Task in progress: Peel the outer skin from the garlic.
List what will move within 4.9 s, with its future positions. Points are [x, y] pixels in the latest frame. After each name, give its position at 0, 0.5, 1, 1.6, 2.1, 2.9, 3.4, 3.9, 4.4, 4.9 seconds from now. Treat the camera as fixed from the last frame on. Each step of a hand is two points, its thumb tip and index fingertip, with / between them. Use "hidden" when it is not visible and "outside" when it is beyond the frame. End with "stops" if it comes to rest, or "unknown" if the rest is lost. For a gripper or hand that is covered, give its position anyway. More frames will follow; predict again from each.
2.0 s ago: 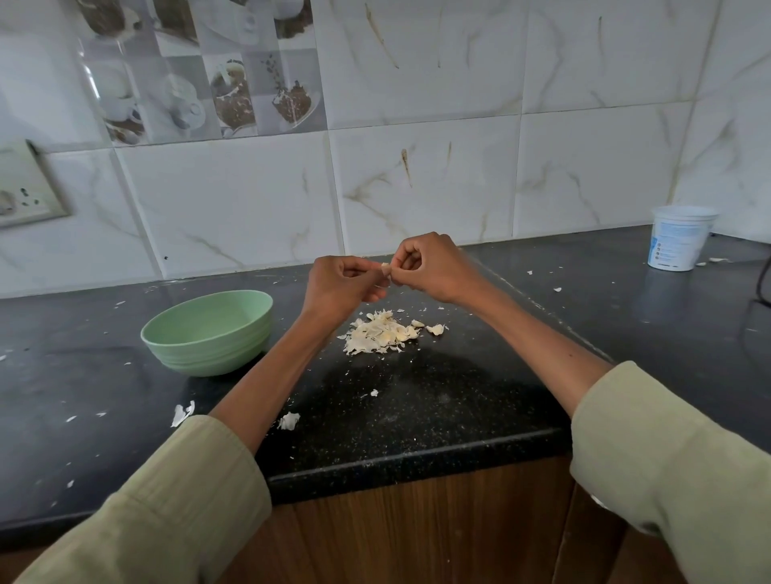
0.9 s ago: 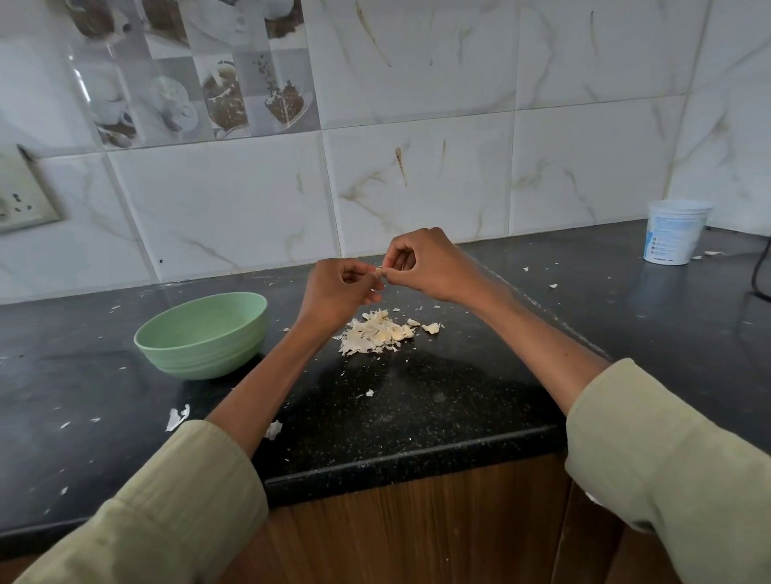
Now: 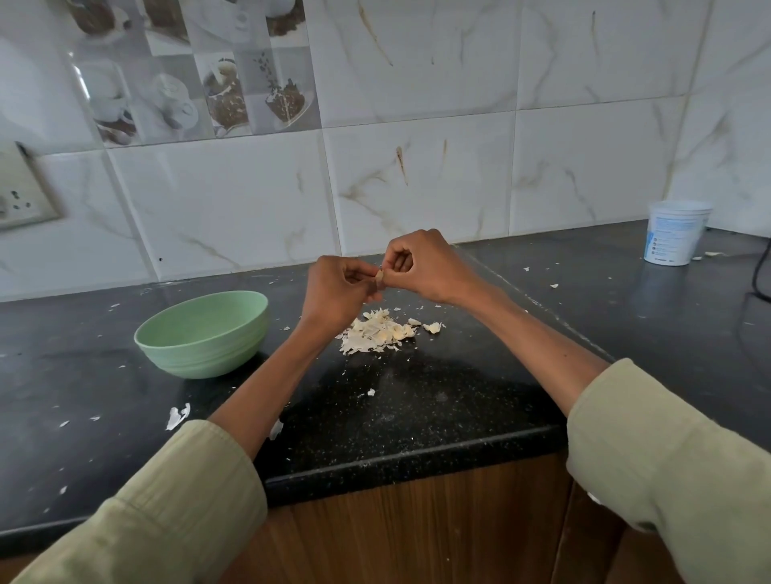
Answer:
small garlic clove: [379, 276] [373, 266] [376, 270] [380, 273] [379, 267] [382, 274] [384, 274] [381, 267] [372, 260] [365, 253]
left hand: [380, 283]/[382, 278] [369, 268]/[377, 268] [374, 272]/[380, 267] [382, 275]/[381, 269] [381, 275]/[374, 269] [382, 276]/[379, 273] [385, 275]/[381, 271] [378, 268]/[376, 264] [367, 261]/[369, 260] [361, 264]/[363, 255]
right hand: [381, 283]/[388, 278] [390, 276]/[401, 288] [380, 270]/[383, 261] [383, 274]/[390, 271] [384, 272]/[381, 258] [384, 277]/[390, 268] [385, 278]/[392, 271] [382, 270]/[391, 266] [382, 273]/[385, 269] [387, 280]/[396, 289]

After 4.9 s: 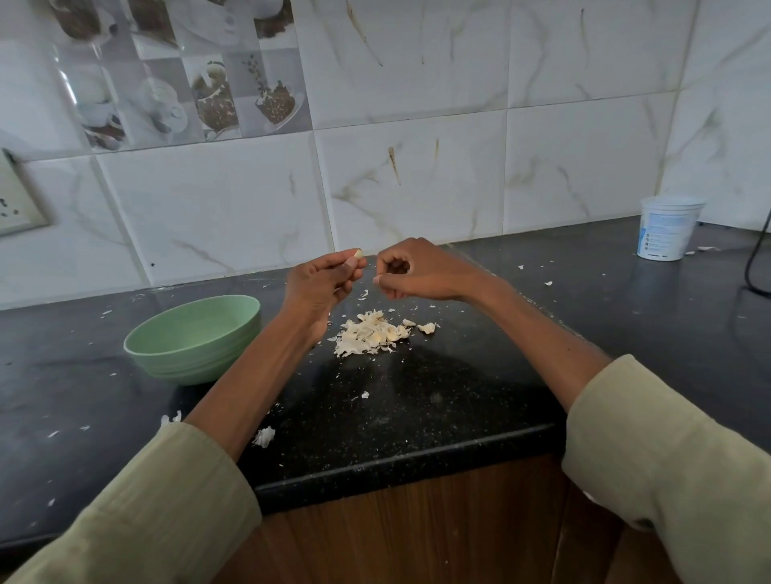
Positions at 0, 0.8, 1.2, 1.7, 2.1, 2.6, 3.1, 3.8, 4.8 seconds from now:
small garlic clove: [358, 254] [370, 263] [370, 264] [371, 261] [380, 261] [366, 251] hidden hidden hidden
left hand: [354, 266]/[356, 257] [371, 267]/[365, 265] [374, 268]/[367, 266] [374, 274]/[368, 257] [371, 271]/[373, 261] [364, 258]/[361, 272] [237, 247]/[238, 269] [320, 266]/[333, 283] [363, 288]/[361, 306]
right hand: [380, 281]/[389, 290] [375, 265]/[379, 262] [373, 269]/[381, 264] [371, 261]/[381, 260] [378, 252]/[384, 259] [367, 247]/[384, 280] [369, 275]/[393, 300] [395, 342]/[391, 331] [403, 334]/[398, 327]

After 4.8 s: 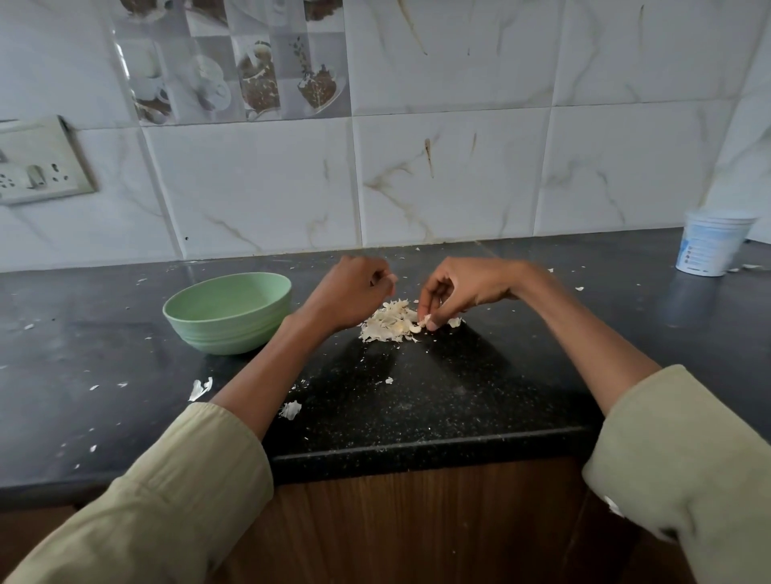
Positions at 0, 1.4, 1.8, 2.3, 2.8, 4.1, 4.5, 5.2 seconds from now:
small garlic clove: [426, 319] [410, 265] [409, 264] [406, 272] [396, 275] [407, 265] [401, 258] [404, 264]
left hand: [392, 276]/[388, 294] [413, 270]/[408, 272] [412, 271]/[400, 269] [408, 276]/[399, 275] [396, 272]/[393, 273] [406, 267]/[398, 268] [399, 255]/[390, 261] [398, 264]/[391, 269]
right hand: [428, 325]/[423, 318] [415, 266]/[406, 266] [415, 264]/[411, 260] [409, 270]/[410, 267] [425, 297]/[432, 291] [409, 262]/[413, 264] [409, 264]/[403, 255] [408, 267]/[410, 260]

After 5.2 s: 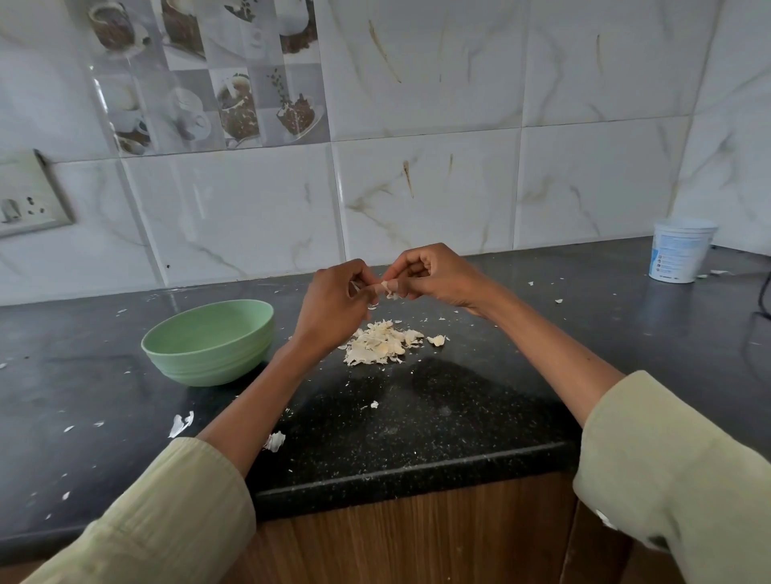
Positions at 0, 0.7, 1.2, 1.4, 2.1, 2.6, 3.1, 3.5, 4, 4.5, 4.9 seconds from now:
small garlic clove: [385, 285] [384, 276] [382, 277] [382, 277] [377, 275] [391, 265] [385, 272] [381, 277] [379, 277] [378, 275] [372, 277]
left hand: [380, 285]/[374, 291] [377, 276]/[372, 279] [378, 274]/[371, 278] [377, 276]/[371, 278] [356, 287]/[371, 281] [375, 279]/[378, 283] [390, 287]/[377, 279] [384, 282]/[378, 282] [374, 274]/[372, 284] [375, 267]/[374, 288] [367, 267]/[371, 292]
right hand: [390, 288]/[392, 281] [388, 284]/[387, 275] [388, 280]/[390, 276] [386, 282]/[388, 276] [383, 283]/[379, 273] [396, 271]/[387, 263] [390, 280]/[388, 271] [387, 280]/[389, 274] [385, 275]/[389, 272] [378, 269]/[385, 276] [376, 277]/[386, 280]

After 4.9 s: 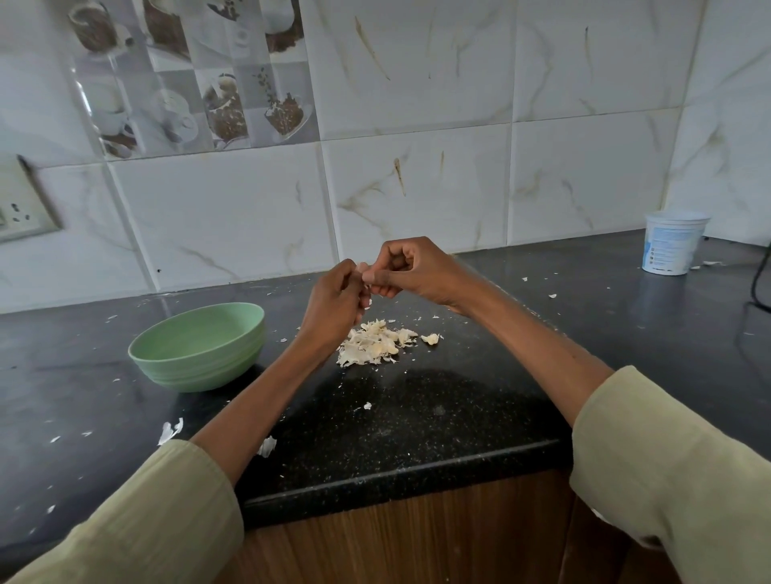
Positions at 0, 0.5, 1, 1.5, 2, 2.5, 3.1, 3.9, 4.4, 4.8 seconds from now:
left hand: [358, 266]/[363, 292] [359, 268]/[366, 287] [373, 278]/[370, 278] [380, 279]/[366, 279] [372, 275]/[357, 277] [378, 279]/[367, 282] [375, 277]/[366, 280] stops
right hand: [367, 276]/[378, 279] [372, 286]/[375, 284] [387, 274]/[385, 268] [377, 278]/[376, 272] [382, 272]/[381, 272] [378, 281]/[382, 279] [377, 283]/[388, 286] [382, 279]/[383, 278] [379, 281]/[382, 281] [373, 282]/[379, 279]

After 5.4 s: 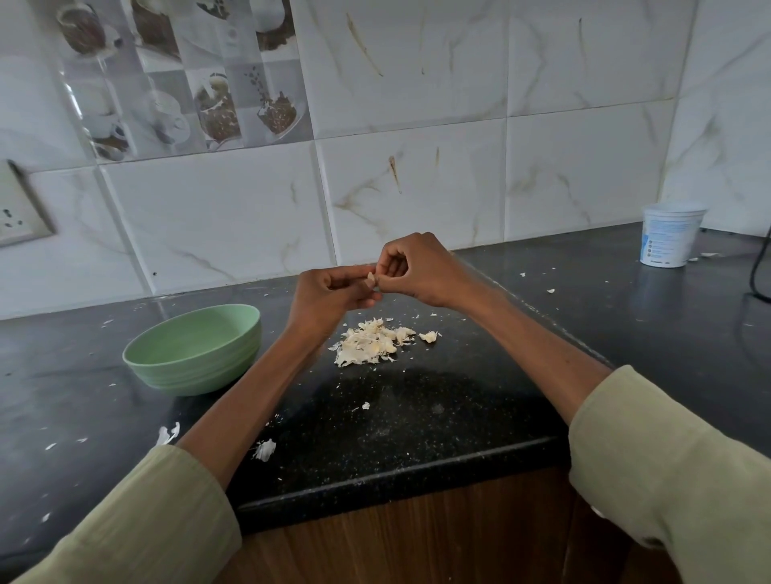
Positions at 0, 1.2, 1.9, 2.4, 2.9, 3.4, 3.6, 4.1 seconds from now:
left hand: [372, 284]/[373, 272] [376, 282]/[367, 266] [375, 276]/[369, 271] [367, 281]/[358, 263] stops

